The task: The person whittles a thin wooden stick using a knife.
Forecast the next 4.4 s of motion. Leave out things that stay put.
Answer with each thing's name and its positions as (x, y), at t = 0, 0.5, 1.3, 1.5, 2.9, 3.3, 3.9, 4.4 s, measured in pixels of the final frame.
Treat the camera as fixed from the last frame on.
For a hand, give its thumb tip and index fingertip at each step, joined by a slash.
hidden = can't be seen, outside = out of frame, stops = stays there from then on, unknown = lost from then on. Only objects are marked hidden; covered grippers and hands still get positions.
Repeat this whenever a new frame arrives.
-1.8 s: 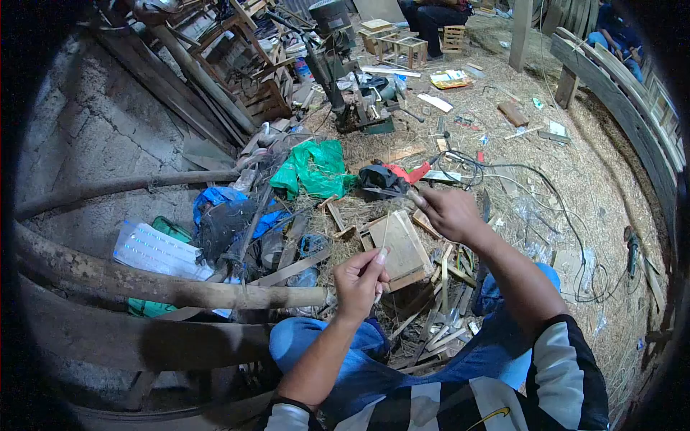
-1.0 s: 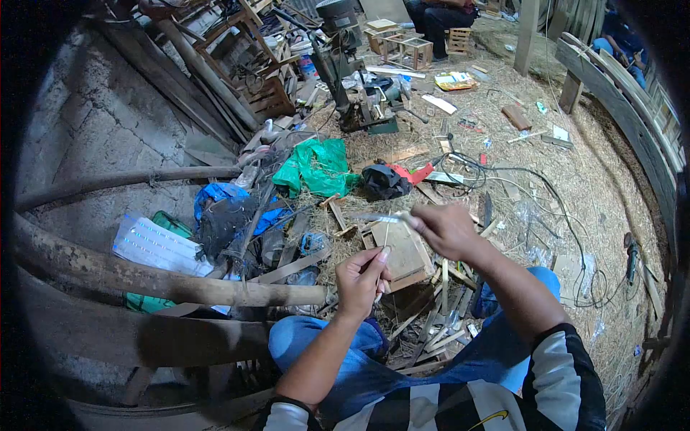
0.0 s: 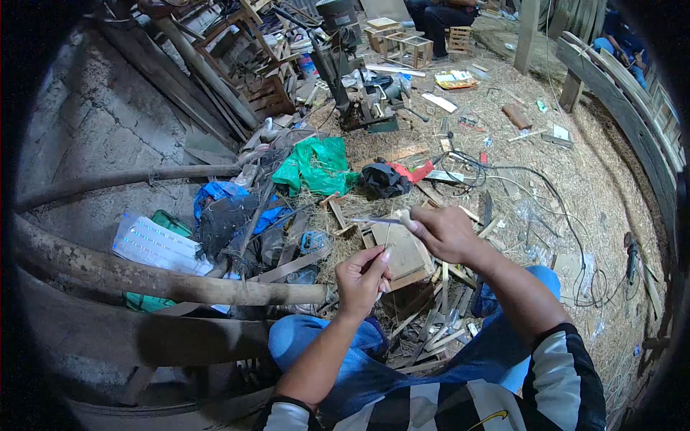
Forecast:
knife with steel blade and dark handle: (394, 222) (404, 192) (396, 213) (400, 204) (393, 216) (400, 200) (414, 176) (386, 235)
thin wooden stick: (386, 241) (387, 241) (390, 241) (389, 240) (384, 241) (388, 239) (407, 246) (387, 229)
left hand: (386, 253)/(387, 248) (385, 255)/(388, 250) (389, 257)/(391, 251) (389, 256)/(389, 249) (383, 254)/(385, 251) (386, 254)/(389, 251) (404, 263)/(409, 265) (386, 254)/(390, 252)
right hand: (410, 225)/(417, 222) (419, 199)/(431, 202) (409, 218)/(421, 219) (415, 207)/(428, 212) (407, 220)/(417, 217) (413, 207)/(425, 210) (414, 192)/(418, 202) (407, 238)/(418, 230)

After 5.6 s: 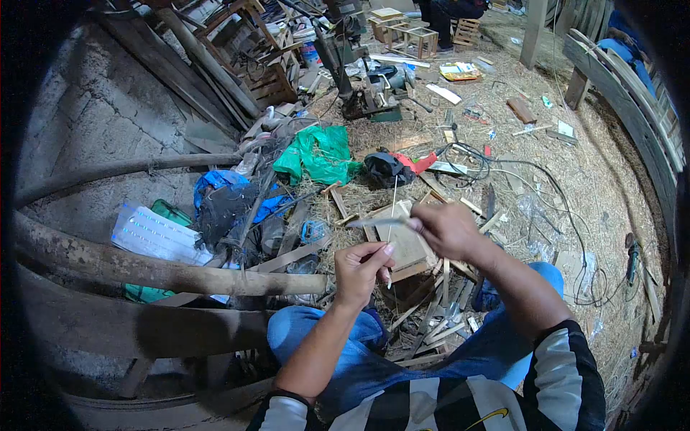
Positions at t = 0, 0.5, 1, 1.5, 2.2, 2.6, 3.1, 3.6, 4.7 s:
knife with steel blade and dark handle: (390, 221) (385, 234) (401, 201) (386, 228) (406, 190) (391, 191) (400, 193) (408, 178) (384, 234)
thin wooden stick: (390, 231) (388, 224) (381, 230) (390, 225) (378, 221) (387, 226) (389, 228) (407, 237) (388, 224)
left hand: (390, 248)/(392, 246) (386, 244)/(388, 243) (377, 240)/(378, 241) (388, 243)/(388, 248) (391, 242)/(394, 241) (383, 240)/(383, 231) (374, 236)/(362, 214) (406, 258)/(402, 257) (388, 245)/(396, 241)
right hand: (411, 225)/(418, 218) (405, 235)/(417, 229) (419, 206)/(428, 203) (403, 234)/(413, 227) (395, 226)/(395, 228) (388, 221)/(395, 229) (404, 224)/(414, 229) (398, 210)/(414, 219) (408, 235)/(417, 226)

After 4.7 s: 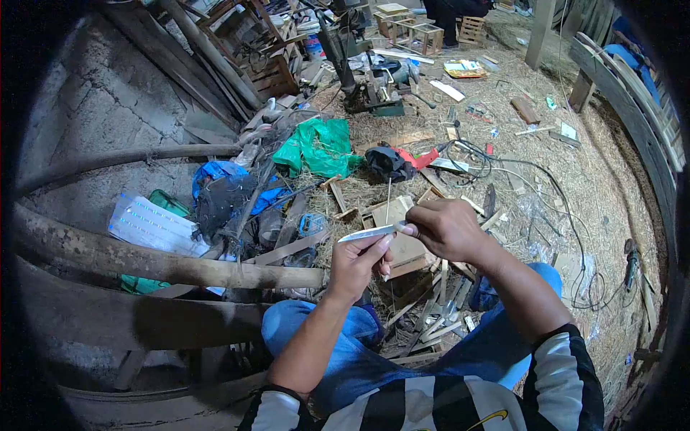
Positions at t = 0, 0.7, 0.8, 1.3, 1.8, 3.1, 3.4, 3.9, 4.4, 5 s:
knife with steel blade and dark handle: (384, 230) (384, 232) (391, 215) (386, 224) (396, 208) (395, 209) (398, 198) (412, 182) (390, 219) (416, 167)
thin wooden stick: (388, 219) (390, 221) (388, 228) (390, 230) (389, 230) (389, 231) (389, 229) (393, 231) (391, 232) (409, 236)
left hand: (387, 241)/(396, 236) (388, 241)/(396, 237) (388, 242)/(396, 238) (390, 244)/(398, 238) (388, 243)/(396, 240) (392, 245)/(398, 243) (389, 242)/(396, 240) (390, 246)/(399, 244) (389, 243)/(399, 243) (405, 253)/(414, 253)
right hand: (408, 231)/(418, 222) (406, 233)/(415, 226) (412, 218)/(421, 212) (409, 227)/(416, 220) (415, 212)/(422, 207) (413, 213)/(421, 209) (417, 206)/(428, 205) (428, 186)/(439, 191) (411, 225)/(417, 218) (409, 192)/(419, 205)

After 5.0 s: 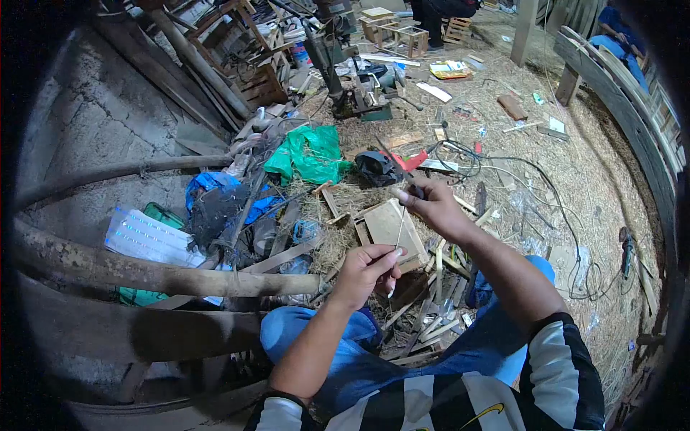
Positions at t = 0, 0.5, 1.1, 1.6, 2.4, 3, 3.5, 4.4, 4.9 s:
knife with steel blade and dark handle: (402, 169) (375, 235) (378, 228) (394, 188) (376, 235) (379, 227) (397, 185) (378, 225) (378, 226)
thin wooden stick: (399, 236) (378, 228) (381, 228) (382, 230) (378, 229) (377, 231) (380, 232) stops
left hand: (395, 253)/(405, 253) (380, 243)/(385, 233) (380, 246)/(387, 232) (384, 248)/(391, 234) (377, 243)/(388, 235) (380, 243)/(386, 236) stops
right hand: (396, 194)/(407, 205) (398, 233)/(406, 226) (399, 227)/(408, 222) (412, 198)/(422, 200) (398, 236)/(411, 228) (401, 228)/(411, 222) (416, 193)/(426, 192) (398, 223)/(408, 218) (398, 227)/(409, 222)

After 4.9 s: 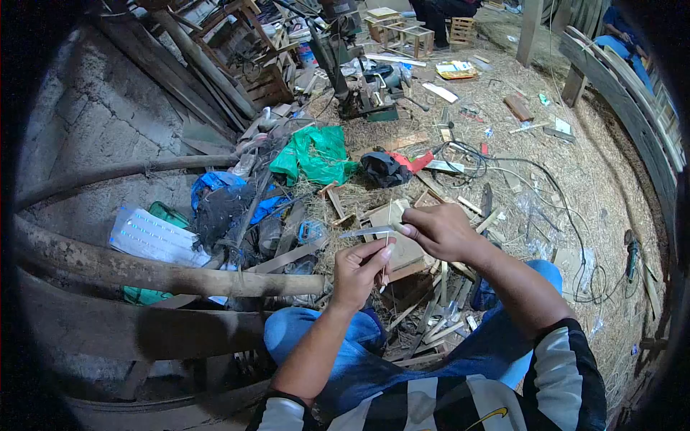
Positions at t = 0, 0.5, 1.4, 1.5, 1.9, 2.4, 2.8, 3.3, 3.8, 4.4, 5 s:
knife with steel blade and dark handle: (383, 228) (396, 202) (407, 180) (406, 176) (390, 201) (375, 242) (382, 227) (377, 238) (381, 227) (394, 193) (397, 192)
thin wooden stick: (387, 237) (378, 235) (387, 235) (387, 234) (397, 244) (378, 235) (374, 236) (373, 228) (368, 233) (374, 231) (376, 233)
left hand: (387, 250)/(393, 239) (378, 245)/(384, 237) (385, 250)/(391, 242) (386, 251)/(392, 243) (400, 252)/(405, 245) (379, 249)/(382, 230) (375, 249)/(375, 226) (374, 249)/(374, 224) (367, 246)/(371, 220) (369, 249)/(373, 222) (373, 252)/(376, 224)
right hand: (403, 230)/(414, 224) (411, 205)/(423, 204) (423, 187)/(433, 189) (422, 186)/(424, 190) (390, 223)/(407, 233) (396, 245)/(408, 237) (402, 232)/(415, 225) (397, 239)/(410, 231) (400, 230)/(411, 222) (411, 204)/(424, 202) (411, 203)/(423, 202)

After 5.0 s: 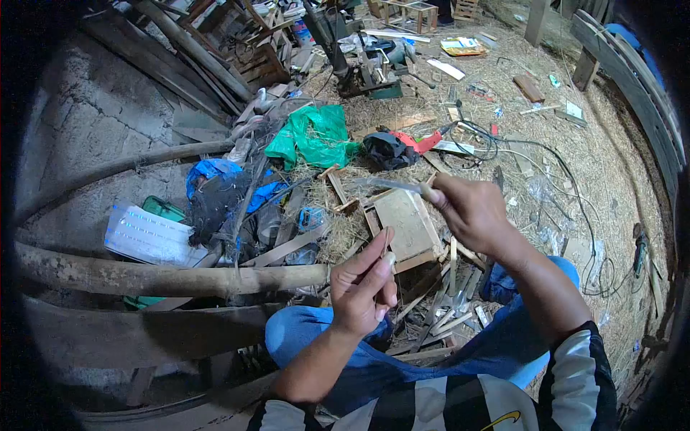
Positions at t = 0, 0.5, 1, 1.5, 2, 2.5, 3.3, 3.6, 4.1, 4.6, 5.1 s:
knife with steel blade and dark handle: (410, 186) (384, 241) (413, 179) (386, 234) (412, 182) (380, 234) (402, 195) (380, 239) (407, 182) (426, 153) (406, 188)
thin wooden stick: (386, 239) (383, 231) (372, 234) (380, 229) (372, 235) (374, 229) (376, 233) (381, 231) (380, 234) (411, 232) (396, 230)
left hand: (382, 262)/(385, 227) (385, 257)/(386, 226) (372, 255)/(371, 223) (380, 253)/(382, 224) (367, 254)/(370, 224) (374, 250)/(376, 222) (375, 253)/(376, 224) (378, 254)/(378, 226) (377, 256)/(380, 231) (406, 256)/(412, 242) (391, 248)/(401, 237)
right hand: (428, 201)/(441, 199) (409, 240)/(425, 231) (433, 191)/(447, 189) (409, 237)/(421, 228) (429, 190)/(441, 190) (401, 241)/(417, 230) (419, 203)/(432, 198) (402, 243)/(414, 233) (423, 193)/(434, 194) (418, 182)/(424, 196) (420, 204)/(423, 197)

